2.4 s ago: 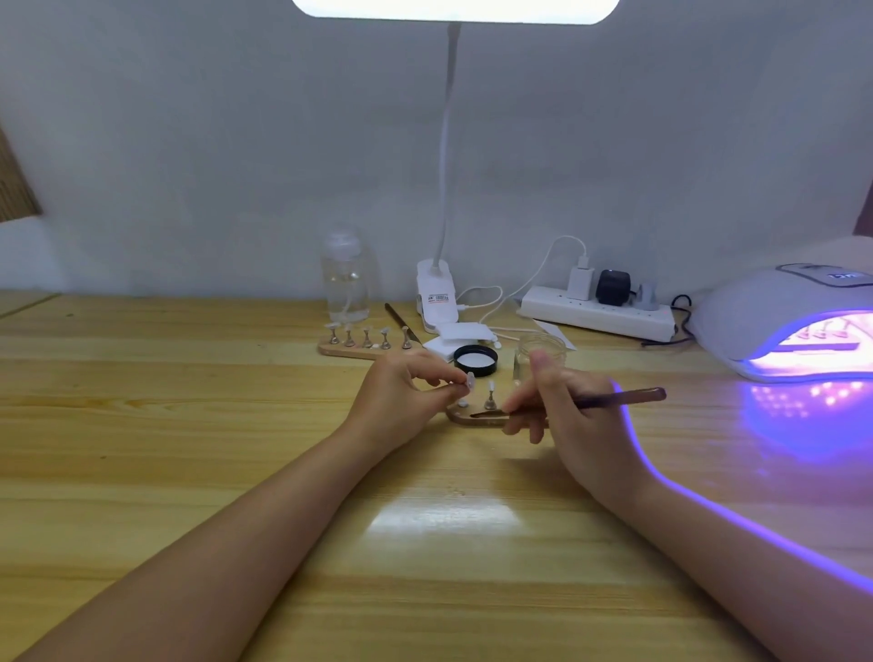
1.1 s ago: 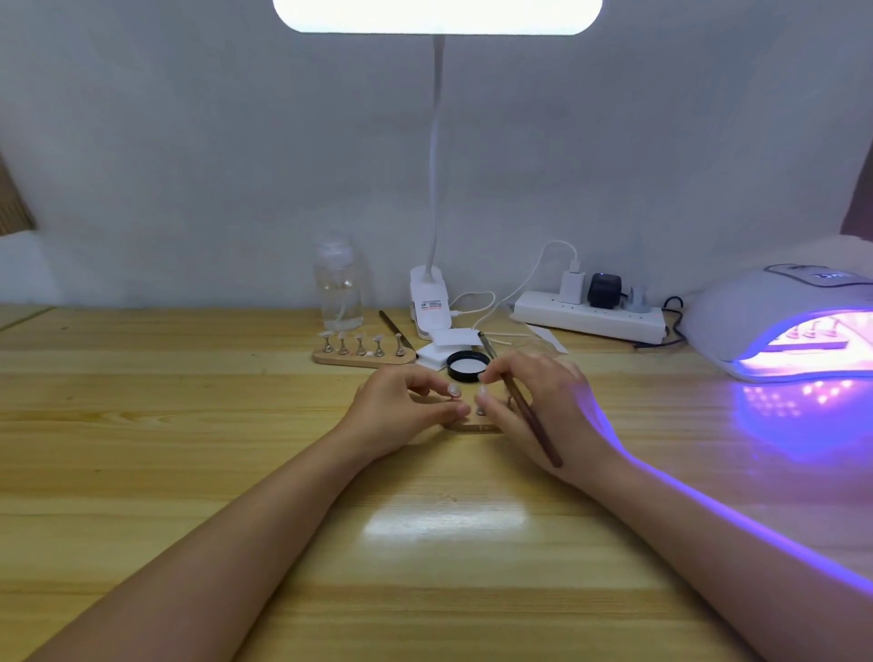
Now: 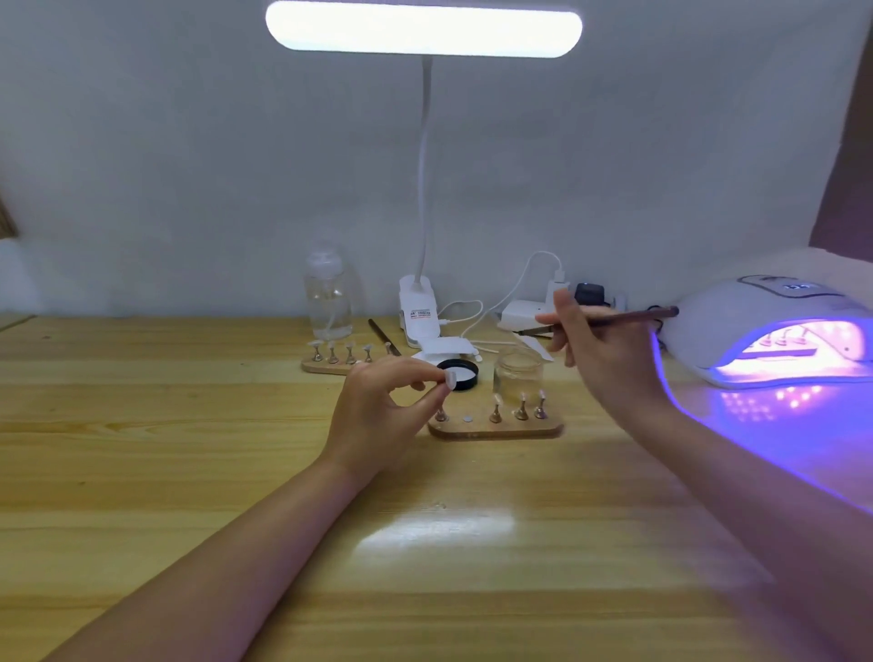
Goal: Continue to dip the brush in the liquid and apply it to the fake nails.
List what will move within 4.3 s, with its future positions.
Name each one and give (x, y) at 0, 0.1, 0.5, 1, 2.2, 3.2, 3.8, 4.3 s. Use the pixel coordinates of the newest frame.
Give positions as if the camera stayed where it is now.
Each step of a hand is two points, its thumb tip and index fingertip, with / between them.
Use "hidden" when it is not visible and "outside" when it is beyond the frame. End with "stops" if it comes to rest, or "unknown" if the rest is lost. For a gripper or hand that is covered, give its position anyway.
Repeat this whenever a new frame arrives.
brown-handled nail brush: (597, 321) (603, 303) (543, 323) (586, 302) (545, 429) (554, 436) (557, 436) (576, 418)
right hand: (558, 285)/(536, 309) (560, 280)/(548, 309) (502, 316)/(530, 345) (558, 288)/(571, 326) (504, 380)/(479, 398) (518, 378)/(481, 412) (525, 379)/(481, 413) (550, 364)/(506, 385)

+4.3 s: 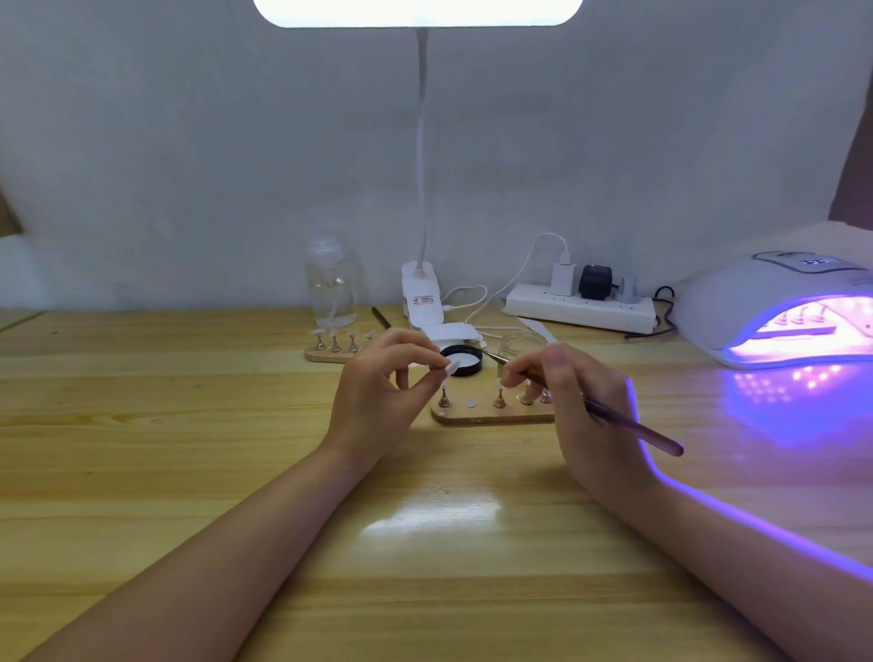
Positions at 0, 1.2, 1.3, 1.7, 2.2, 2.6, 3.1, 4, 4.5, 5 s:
brown-handled nail brush: (580, 400) (558, 410) (564, 412) (557, 406) (562, 408) stops
left hand: (449, 368)/(451, 363) (454, 379)/(451, 374) (455, 379)/(453, 374) (454, 379)/(450, 376) (455, 378)/(468, 356) (453, 379)/(465, 361) (459, 379)/(462, 357) (456, 382)/(458, 355) (456, 380)/(462, 357) (455, 381)/(464, 361)
right hand: (552, 345)/(508, 368) (515, 355)/(478, 388) (523, 357)/(482, 389) (510, 348)/(480, 383) (523, 354)/(484, 377) (528, 353)/(483, 378) (535, 348)/(487, 379) (528, 343)/(484, 384) stops

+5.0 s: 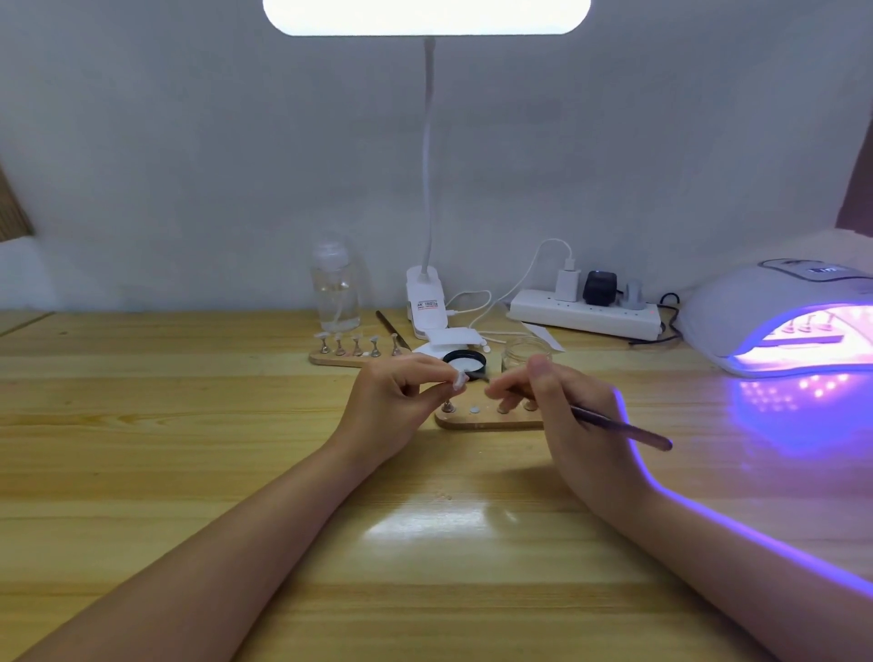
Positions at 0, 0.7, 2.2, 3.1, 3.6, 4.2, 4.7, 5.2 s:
left hand: (459, 386)/(468, 367) (461, 388)/(471, 377) (465, 397)/(478, 382) (465, 390)/(478, 377) (464, 387)/(476, 372) (465, 385)/(467, 373) stops
right hand: (526, 351)/(488, 387) (533, 354)/(492, 389) (533, 365)/(495, 406) (546, 359)/(500, 393) (542, 359)/(498, 391) (534, 359)/(491, 378) (531, 360)/(489, 386) (531, 360)/(488, 390)

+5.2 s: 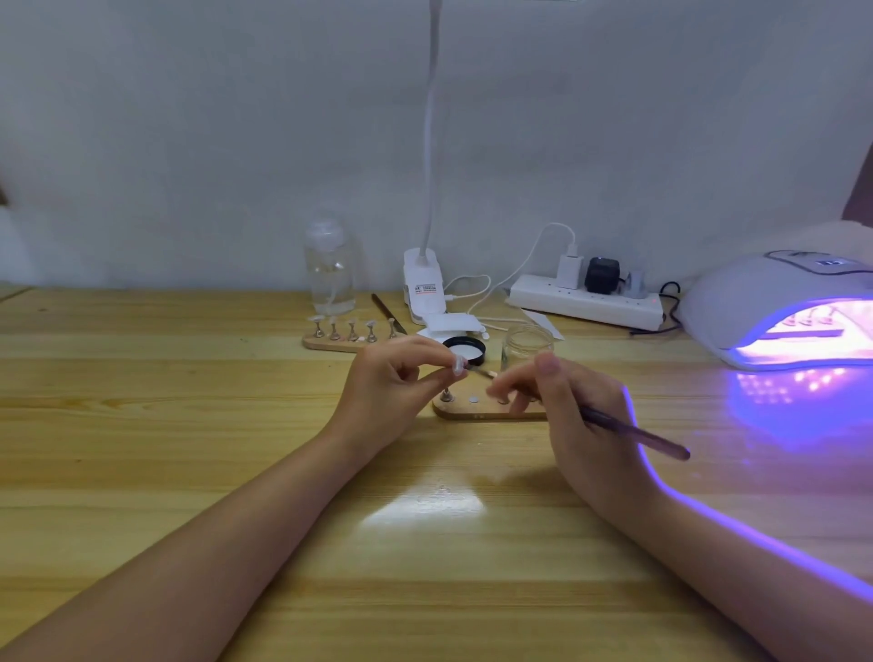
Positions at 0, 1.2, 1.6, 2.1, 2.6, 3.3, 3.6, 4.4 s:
brown-handled nail brush: (577, 410) (575, 416) (570, 413) (566, 413) (567, 413) (581, 413) (577, 410) (534, 417)
fake nail on metal stand: (458, 364) (463, 369) (464, 371) (464, 370) (464, 368) (464, 372) (462, 372) (474, 387)
left hand: (464, 371)/(469, 358) (464, 370)/(476, 357) (463, 375)/(474, 353) (462, 374)/(473, 350) (464, 374)/(470, 348) (468, 377)/(474, 365) (467, 376)/(474, 362) (475, 393)/(484, 379)
right hand: (538, 354)/(492, 383) (528, 353)/(494, 391) (536, 355)/(493, 390) (533, 357)/(490, 390) (533, 357)/(488, 384) (546, 353)/(494, 385) (530, 351)/(495, 390) (471, 392)/(481, 368)

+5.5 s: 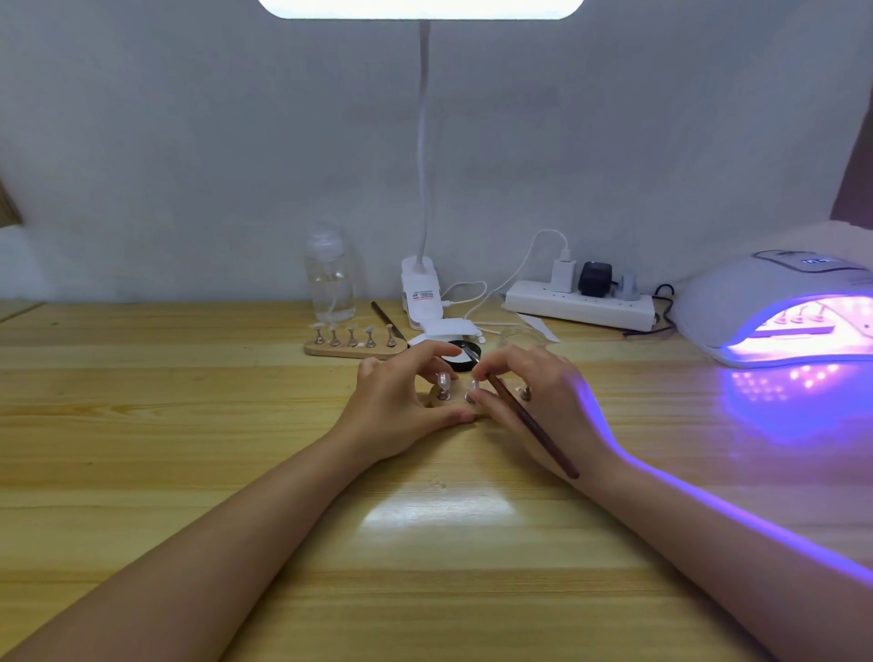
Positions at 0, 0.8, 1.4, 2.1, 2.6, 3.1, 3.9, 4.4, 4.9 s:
brown-handled nail brush: (521, 412) (533, 407) (524, 417) (611, 290) (547, 303) (605, 284) (562, 391) (568, 396) (571, 388)
fake nail on metal stand: hidden (496, 390) (478, 379) (451, 363) stops
left hand: (480, 416)/(467, 353) (474, 408)/(455, 342) (478, 387)/(475, 381) (455, 360)/(464, 346) (462, 367)/(469, 341) (459, 369)/(466, 354) (453, 371)/(464, 351) stops
right hand: (469, 391)/(474, 375) (493, 393)/(492, 376) (475, 389)/(477, 364) (561, 264)/(546, 302) (502, 305)/(532, 327) (566, 270)/(582, 299) (522, 332)/(491, 366) (524, 333)/(486, 376) (526, 336)/(490, 380)

